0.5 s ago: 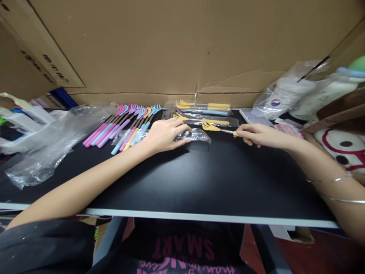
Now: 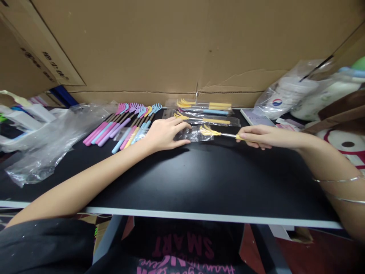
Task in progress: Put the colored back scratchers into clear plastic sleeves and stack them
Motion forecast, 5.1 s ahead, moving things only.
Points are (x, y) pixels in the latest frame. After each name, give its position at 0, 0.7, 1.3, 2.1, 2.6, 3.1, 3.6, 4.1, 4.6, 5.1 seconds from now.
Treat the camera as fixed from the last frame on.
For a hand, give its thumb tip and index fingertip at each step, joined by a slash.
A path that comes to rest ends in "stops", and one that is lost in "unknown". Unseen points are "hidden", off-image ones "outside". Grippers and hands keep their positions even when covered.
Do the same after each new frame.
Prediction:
yellow back scratcher: (232, 136) (219, 144) (214, 142) (215, 142) (215, 141) (212, 142) (206, 141) stops
clear plastic sleeve: (170, 135) (180, 139) (182, 136) (192, 140) (194, 138) (197, 139) (198, 140) stops
left hand: (190, 140)/(188, 128) (194, 146)/(193, 134) (195, 149)/(201, 129) (170, 149)/(175, 130) (177, 143)/(183, 128) (177, 145)/(185, 130) (178, 147)/(185, 130) (174, 146)/(183, 129) (175, 149)/(175, 132) (172, 147)/(176, 132)
right hand: (235, 138)/(242, 146) (222, 145)/(226, 151) (216, 144)/(219, 148) (219, 144)/(219, 146) (219, 145)/(224, 143) (221, 149)/(221, 143) (217, 146)/(218, 141) (218, 144)/(223, 131) (217, 146)/(221, 135) (217, 145)/(221, 135)

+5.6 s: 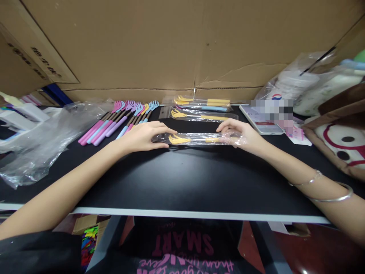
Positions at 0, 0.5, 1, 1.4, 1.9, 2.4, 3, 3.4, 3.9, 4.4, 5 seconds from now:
yellow back scratcher: (201, 140) (198, 131) (197, 129) (194, 133) (190, 136) (190, 135) (192, 136) (190, 136) (189, 136) (191, 132) (193, 139)
clear plastic sleeve: (198, 139) (197, 131) (198, 129) (196, 131) (195, 132) (195, 133) (192, 136) (191, 136) (191, 136) (191, 132) (192, 136)
left hand: (170, 145)/(175, 134) (168, 138)/(171, 126) (171, 138)/(175, 129) (174, 139)/(177, 132) (174, 139)/(176, 133) (173, 142)/(179, 132) (174, 144)/(180, 132) (174, 144)/(180, 132) (171, 141)/(175, 131) (165, 132)/(167, 129) (167, 134)/(169, 128)
right hand: (215, 141)/(218, 133) (222, 128)/(224, 121) (228, 118)/(229, 115) (223, 124)/(224, 119) (220, 129)/(222, 121) (231, 125)/(229, 118) (228, 125)/(223, 122) (224, 131)/(218, 126) (220, 141)/(217, 136) (225, 130)/(220, 134) (225, 127)/(222, 130)

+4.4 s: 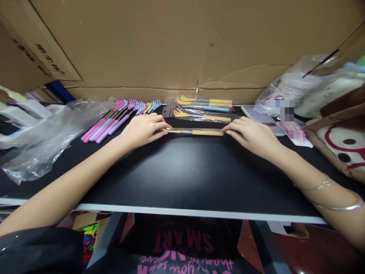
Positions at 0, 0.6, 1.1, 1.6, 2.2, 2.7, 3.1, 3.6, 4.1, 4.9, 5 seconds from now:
left hand: (168, 132)/(169, 129) (169, 133)/(171, 127) (174, 136)/(176, 131) (173, 138)/(177, 134) (173, 140)/(181, 137) (174, 140)/(181, 136) (175, 140)/(181, 136) (174, 140)/(180, 135) (175, 142)/(180, 136) (171, 133)/(177, 133) (171, 130)/(177, 131)
right hand: (227, 131)/(221, 135) (227, 127)/(224, 130) (226, 131)/(224, 130) (224, 133)/(224, 131) (222, 131)/(229, 124) (219, 132)/(222, 129) (219, 136)/(213, 132) (214, 142)/(206, 129) (215, 141)/(207, 132) (217, 137)/(213, 136) (220, 133)/(214, 135)

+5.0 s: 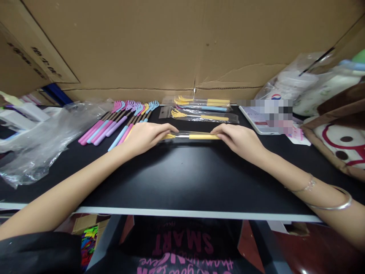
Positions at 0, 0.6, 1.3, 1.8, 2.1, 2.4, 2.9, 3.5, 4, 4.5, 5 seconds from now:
yellow back scratcher: (190, 137) (195, 137) (195, 142) stops
left hand: (168, 131)/(175, 132) (169, 130)/(168, 130) (170, 135)/(168, 134) (167, 137)/(161, 138) (167, 136)/(161, 137) (167, 136)/(161, 136) (167, 136)/(162, 137) (167, 134)/(163, 134) stops
right hand: (217, 133)/(212, 135) (219, 132)/(218, 131) (219, 135)/(215, 134) (220, 134)/(213, 132) (228, 127)/(229, 129) (225, 133)/(225, 132) (219, 137)/(220, 130) (218, 135)/(222, 126) stops

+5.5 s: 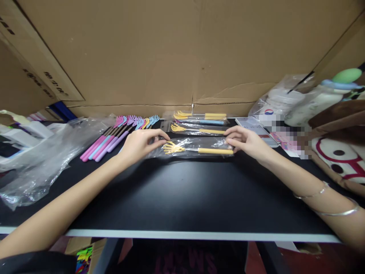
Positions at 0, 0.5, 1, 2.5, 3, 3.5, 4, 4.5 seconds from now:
yellow back scratcher: (198, 151) (199, 125) (200, 128) stops
clear plastic sleeve: (191, 148) (197, 124) (196, 127) stops
clear plastic sleeve: hidden hidden hidden hidden hidden (195, 168) (187, 177) (191, 188)
left hand: (167, 140)/(167, 141) (174, 117)/(174, 116) (178, 120)/(176, 120) (53, 169)/(61, 159) unknown
right hand: (221, 141)/(224, 135) (218, 119)/(222, 114) (221, 123)/(219, 120) (245, 194)/(236, 183) (247, 193)/(238, 180) (246, 195)/(238, 187) (224, 197)/(209, 184) (210, 206)/(202, 197)

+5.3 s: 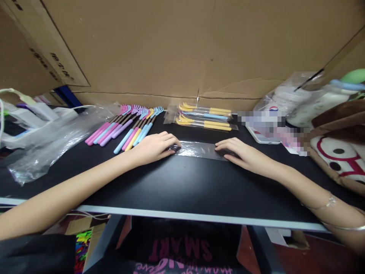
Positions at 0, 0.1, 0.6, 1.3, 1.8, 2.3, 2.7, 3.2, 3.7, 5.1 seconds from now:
clear plastic sleeve: (193, 149) (193, 149) (192, 148) (192, 147) (192, 147) (192, 147) (192, 147) (195, 146) (181, 137) (182, 146)
light blue back scratcher: (151, 123) (151, 123) (151, 123) (153, 124) (149, 116) (212, 138) (221, 134) (249, 116) (251, 129) (214, 150)
left hand: (175, 150)/(178, 147) (174, 150)/(178, 147) (167, 146)/(171, 139) (154, 128)/(147, 127) (152, 113)/(146, 121) (218, 142)/(202, 147) (226, 146)/(211, 148) (205, 154)/(205, 141) (187, 144)/(192, 129) (189, 151)/(195, 142)
right hand: (225, 156)/(216, 153) (226, 154)/(218, 151) (229, 152)/(219, 148) (229, 153)/(219, 149) (229, 153)/(219, 146) (217, 139)/(205, 136) (217, 132)/(217, 137) (243, 113)/(239, 120) (246, 130)/(249, 136) (222, 154)/(220, 150)

